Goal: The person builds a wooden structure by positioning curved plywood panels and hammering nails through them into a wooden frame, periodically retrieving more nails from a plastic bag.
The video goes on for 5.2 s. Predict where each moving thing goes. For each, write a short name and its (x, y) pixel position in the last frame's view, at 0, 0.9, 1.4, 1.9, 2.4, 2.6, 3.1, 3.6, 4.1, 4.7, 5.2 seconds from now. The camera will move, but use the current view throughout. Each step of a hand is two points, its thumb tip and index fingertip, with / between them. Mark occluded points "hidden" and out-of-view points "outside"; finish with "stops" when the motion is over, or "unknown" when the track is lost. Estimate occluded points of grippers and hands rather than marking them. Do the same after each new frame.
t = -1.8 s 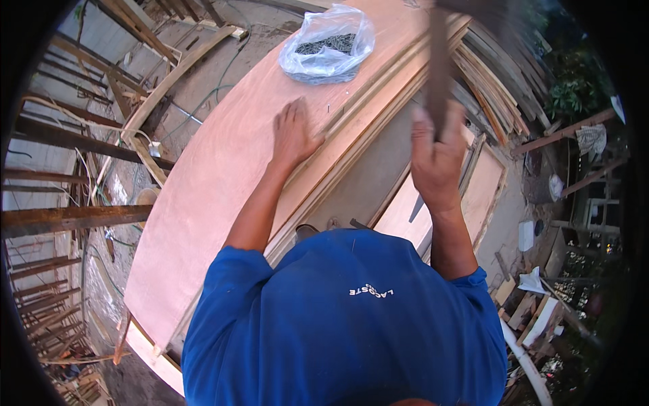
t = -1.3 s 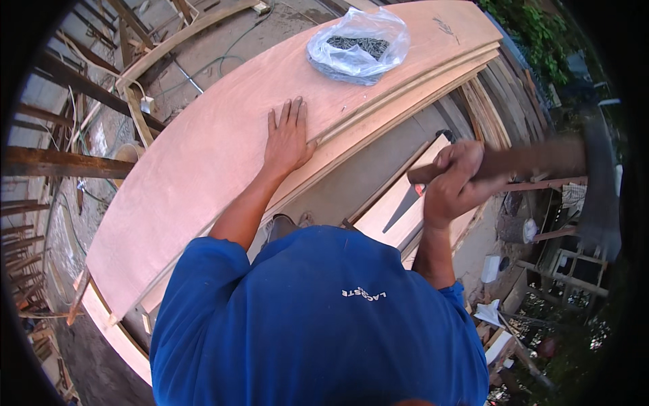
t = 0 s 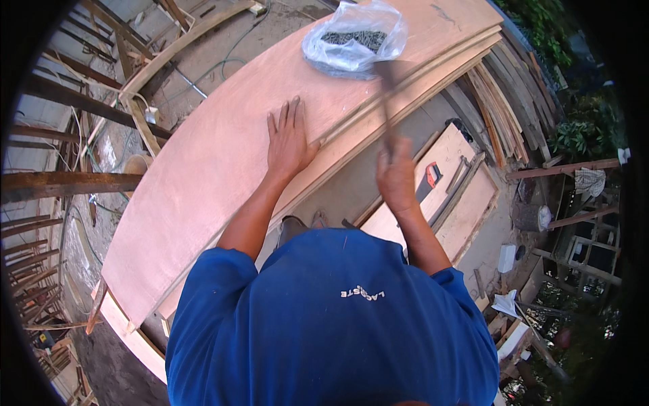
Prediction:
hatchet with wooden handle: (387, 107) (388, 211) (383, 203) (380, 178) (263, 190) (252, 196) (221, 217) (198, 260) (188, 279) (168, 323) (138, 332)
handful of nails: hidden hidden (326, 21) (231, 126) (187, 197) stops
single steel nail: hidden hidden hidden hidden hidden hidden (149, 262) (139, 295) (134, 319) stops
right hand: (379, 151)/(391, 143) (382, 233)/(384, 234) (377, 223)/(379, 224) (374, 203)/(376, 204) (277, 218)/(284, 212) (268, 227)/(274, 227) (233, 239)/(244, 243) (214, 280)/(220, 278) (199, 303)/(207, 298) (180, 341)/(180, 329) (157, 348)/(146, 335)

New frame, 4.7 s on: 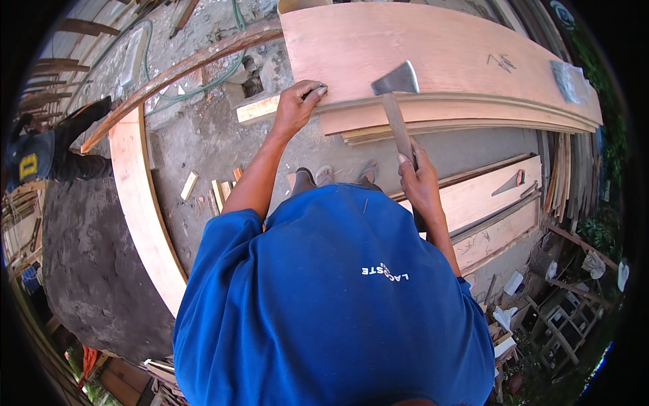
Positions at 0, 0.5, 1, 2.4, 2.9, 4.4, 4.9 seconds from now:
hatchet with wooden handle: (398, 124) (359, 98) (363, 108) (401, 91) (502, 122) (358, 100) (393, 129)
left hand: (321, 92)/(322, 88) (325, 93)/(328, 87) (326, 93)/(325, 88) (305, 109)/(293, 96) (310, 109)/(300, 96) (307, 113)/(298, 98) (314, 103)/(308, 82)
right hand: (403, 156)/(407, 142) (378, 141)/(384, 110) (376, 147)/(383, 121) (392, 138)/(413, 106) (406, 133)/(422, 115) (371, 147)/(383, 139) (398, 163)/(405, 161)

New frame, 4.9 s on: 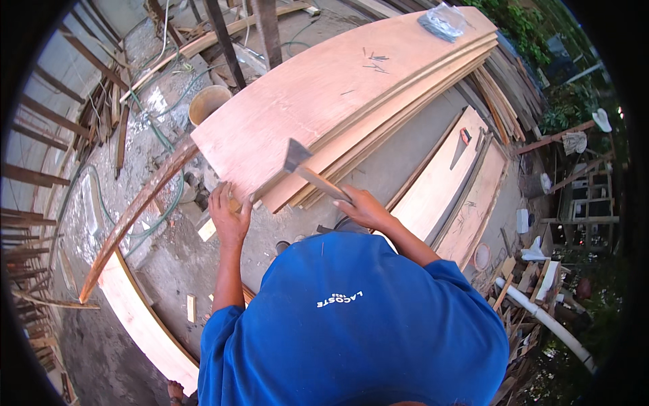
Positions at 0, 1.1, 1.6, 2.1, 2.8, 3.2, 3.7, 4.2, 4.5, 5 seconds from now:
hatchet with wooden handle: (316, 180) (445, 148) (458, 155) (467, 152) (460, 111) (464, 103) (474, 95) (500, 98) (504, 99) (509, 79)
small bunch of nails: hidden (364, 70) (338, 74) (323, 78) (364, 61) (387, 53) (454, 68) (475, 69) (472, 45) (461, 22)
left hand: (247, 196)/(232, 182) (361, 77)/(359, 75) (331, 68)/(330, 64) (314, 70)/(317, 71) (324, 85)/(318, 86) (376, 55)/(375, 53) (445, 67)/(446, 68) (470, 66)/(473, 70) (465, 40)/(470, 45) (458, 25)/(455, 23)
right hand: (335, 204)/(342, 199) (445, 163)/(443, 167) (455, 169)/(454, 173) (464, 163)/(462, 173) (463, 123)/(462, 128) (466, 113)/(464, 118) (474, 101)/(473, 107) (499, 101)/(497, 106) (501, 103)/(500, 106) (509, 83)/(507, 85)

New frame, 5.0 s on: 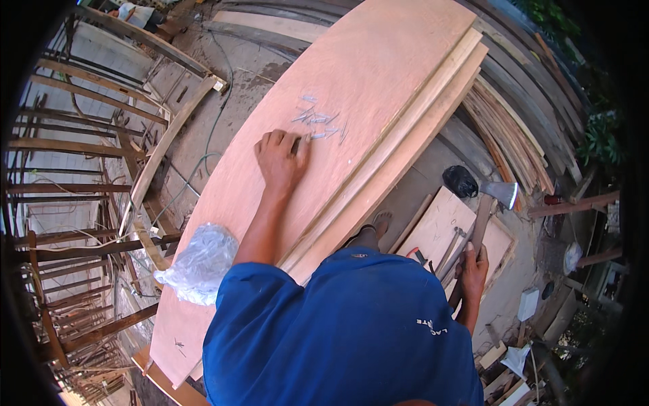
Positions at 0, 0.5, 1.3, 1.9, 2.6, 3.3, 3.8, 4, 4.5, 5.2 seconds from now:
hatchet with wooden handle: (482, 221) (502, 151) (485, 22) (475, 20) (491, 28) (453, 23) (447, 15) (446, 17) (463, 7) outside
top plywood panel: (304, 167) (304, 167) (304, 167) (343, 101) (363, 124) (373, 142) (381, 145) (395, 144) (416, 123) (422, 132)
left hand: (305, 139)/(298, 135) (305, 112)/(306, 106) outside/(326, 0) outside/(370, 5) outside/(386, 12) (399, 0)/(393, 11) (404, 2)/(391, 6) (405, 3)/(390, 4) (412, 7)/(397, 5) (413, 8)/(398, 7)
right hand: (472, 243)/(467, 245) (496, 173)/(493, 176) (477, 26)/(477, 24) (470, 24)/(468, 23) (488, 35)/(484, 32) (472, 29)/(464, 28) (462, 20)/(455, 21) (461, 22)/(453, 22) (470, 15)/(467, 18) (469, 1)/(461, 0)

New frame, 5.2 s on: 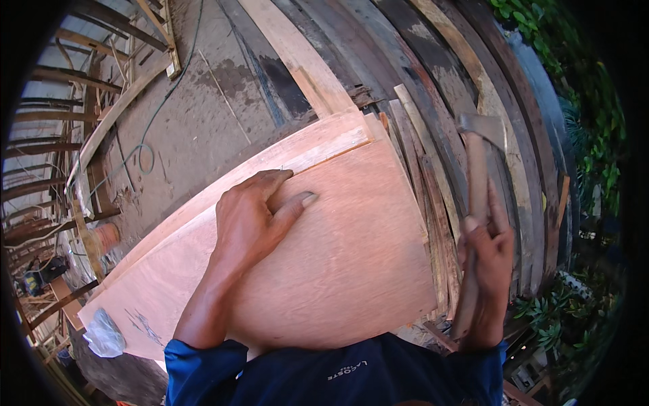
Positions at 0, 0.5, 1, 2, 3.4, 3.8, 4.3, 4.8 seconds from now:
hatchet with wooden handle: (477, 188) (455, 209) (421, 214) (401, 149) (448, 255) (469, 271) (443, 289) (416, 226)
top plywood panel: (289, 279) (275, 268) (251, 269) (273, 269) (264, 276) (272, 276) (276, 283) (263, 288)
left hand: (305, 203)/(286, 176) (287, 200)/(279, 175) (274, 197)/(264, 172) (326, 181)/(310, 160) (302, 122)/(304, 115) (335, 147)/(336, 131) (352, 130)/(349, 119) (363, 134)/(359, 122)
right hand: (457, 238)/(462, 193) (449, 247)/(453, 194) (436, 246)/(438, 194) (396, 182)/(399, 125) (428, 282)/(438, 261) (439, 293)/(456, 271) (429, 314)/(432, 288) (412, 247)/(437, 199)

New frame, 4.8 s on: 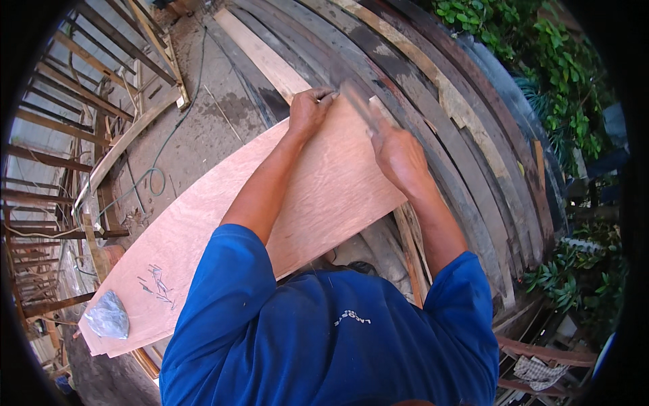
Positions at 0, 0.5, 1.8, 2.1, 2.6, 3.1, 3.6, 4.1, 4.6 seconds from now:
hatchet with wooden handle: (372, 120) (467, 40) (445, 39) (382, 99) (401, 52) (367, 124) (367, 153) (338, 191) (321, 194)
left hand: (336, 96)/(334, 92) (307, 112)/(296, 121) (310, 110)/(299, 121) (312, 110)/(302, 117) (307, 111)/(298, 119) (297, 113)/(299, 116) (250, 173)/(249, 163) (157, 258)/(152, 254) (138, 267)/(138, 260)
right hand: (374, 133)/(380, 103) (426, 82)/(448, 42) (418, 95)/(423, 59) (394, 121)/(387, 91) (391, 103)/(393, 65) (372, 147)/(364, 114) (361, 168)/(370, 136) (323, 195)/(334, 171) (314, 203)/(331, 175)

